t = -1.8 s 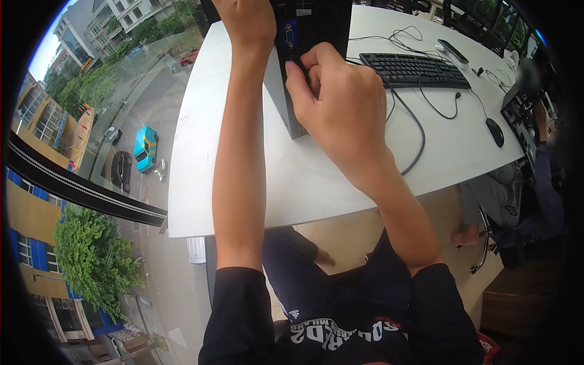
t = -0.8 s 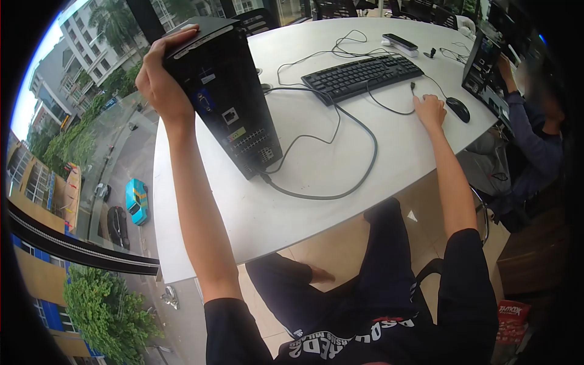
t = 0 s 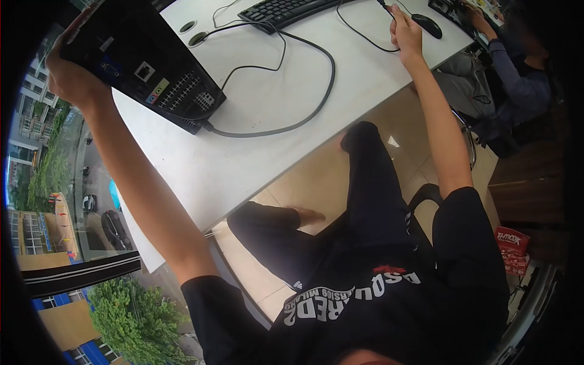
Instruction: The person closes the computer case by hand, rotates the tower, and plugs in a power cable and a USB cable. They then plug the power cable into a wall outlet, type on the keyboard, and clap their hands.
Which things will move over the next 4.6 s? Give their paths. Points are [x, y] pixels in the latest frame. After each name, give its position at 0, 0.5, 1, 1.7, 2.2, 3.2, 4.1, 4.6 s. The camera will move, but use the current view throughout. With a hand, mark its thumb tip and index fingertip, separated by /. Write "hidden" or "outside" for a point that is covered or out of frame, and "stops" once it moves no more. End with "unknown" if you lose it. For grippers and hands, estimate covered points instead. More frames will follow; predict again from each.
black desktop computer tower: [146, 66] [148, 73] [140, 67] [137, 64] [137, 63] [125, 48] [140, 68] [146, 105]
black USB cable: [391, 15] outside [130, 90] [122, 84] [134, 77] [151, 80] [243, 99] hidden
left hand: [57, 48]/[88, 12] [53, 47]/[87, 15] [54, 47]/[87, 17] [54, 45]/[87, 17] [56, 45]/[86, 19] [57, 51]/[86, 14] [61, 53]/[87, 17] [64, 57]/[69, 37]
right hand: [394, 10]/[383, 11] [380, 3]/outside [163, 81]/[175, 73] [184, 62]/[182, 48] [183, 67]/[185, 57] [133, 85]/[142, 90] [223, 116]/[229, 80] [90, 61]/[111, 1]

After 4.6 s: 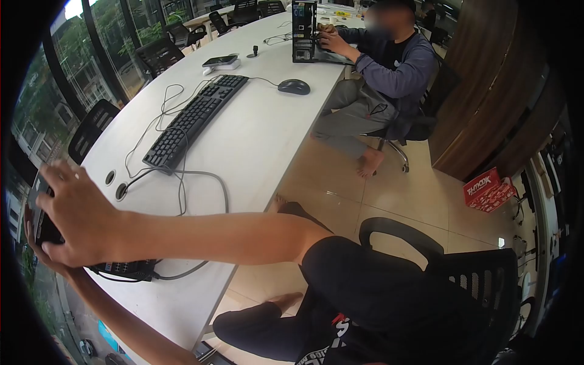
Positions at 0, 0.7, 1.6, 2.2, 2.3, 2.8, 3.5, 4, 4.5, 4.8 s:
black desktop computer tower: [105, 265] [75, 229] [88, 224] [85, 229] [85, 227] [85, 230] [93, 216] [97, 208] [92, 211] [86, 217]
left hand: [32, 229]/[28, 207] [41, 220]/[31, 208] [57, 233]/[65, 219] [62, 239]/[70, 224] [63, 239]/[71, 225] [68, 239]/[79, 224] [66, 239]/[80, 232] [62, 234]/[75, 222] [64, 227]/[69, 213] [65, 268]/[67, 253]
right hand: [57, 245]/[50, 193] [60, 250]/[44, 209] [71, 260]/[44, 222] [65, 256]/[41, 218] [66, 256]/[42, 219] [69, 257]/[42, 219] [61, 215]/[44, 180] [72, 203]/[56, 168] [79, 202]/[58, 160] [82, 175]/[96, 116]

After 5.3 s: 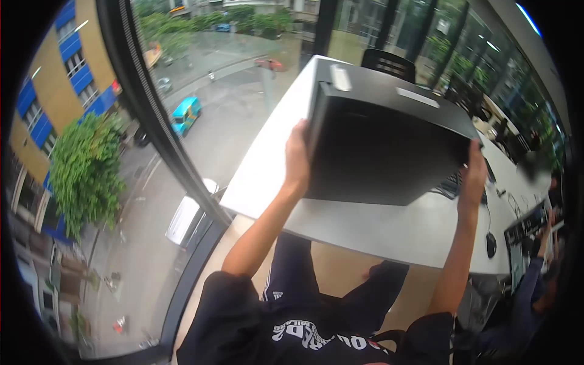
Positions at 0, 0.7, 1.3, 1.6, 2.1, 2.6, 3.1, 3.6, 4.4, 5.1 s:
black desktop computer tower: [388, 141] [381, 134] [362, 146] [363, 132] [341, 120] [346, 130] [338, 142] stops
black keyboard: [449, 185] [449, 185] [449, 185] [449, 185] [449, 185] [449, 185] [449, 185] [463, 185] [453, 193] hidden
left hand: [297, 122]/[315, 123] [333, 155]/[315, 126] [365, 217]/[290, 182] [369, 206]/[296, 181] [370, 204]/[299, 192] [359, 199]/[299, 181] [352, 205]/[292, 180] [449, 204]/[451, 175] [449, 213]/[450, 181] unknown
right hand: [478, 143]/[470, 138] [478, 130]/[465, 126] [425, 72]/[412, 71] [407, 62]/[389, 64] [395, 59]/[378, 65] [486, 107]/[502, 83] [383, 182]/[406, 146] [420, 282]/[436, 270] [423, 337]/[427, 332] unknown

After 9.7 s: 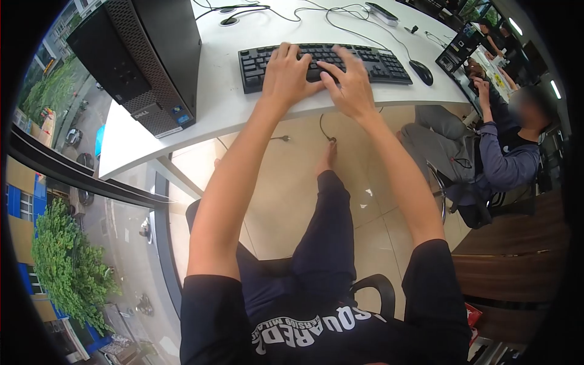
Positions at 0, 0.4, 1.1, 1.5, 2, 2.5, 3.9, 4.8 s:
left hand: [321, 78]/[308, 52] [321, 81]/[303, 68] [318, 84]/[298, 52] [301, 65]/[292, 52] [298, 66]/[292, 58] [301, 68]/[290, 46] [304, 69]/[295, 64] [302, 70]/[290, 59]
right hand: [324, 77]/[325, 60] [323, 76]/[324, 63] [317, 61]/[329, 38] [318, 58]/[328, 37] [312, 65]/[313, 58] [310, 67]/[312, 60] [312, 72]/[312, 58] [317, 76]/[314, 65]

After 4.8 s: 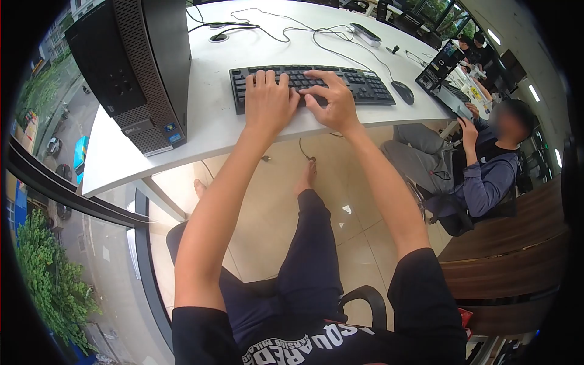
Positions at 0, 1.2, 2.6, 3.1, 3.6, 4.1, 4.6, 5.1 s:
left hand: [293, 92]/[282, 80] [293, 91]/[286, 82] [289, 91]/[286, 73] [286, 89]/[279, 72] [285, 85]/[272, 64] [286, 90]/[279, 79] [278, 87]/[265, 75] [298, 88]/[280, 72]
right hand: [308, 98]/[307, 88] [306, 96]/[303, 80] [309, 93]/[307, 89] [312, 88]/[314, 82] [315, 85]/[319, 81] [316, 85]/[319, 81] [315, 86]/[317, 84] [313, 86]/[312, 80]

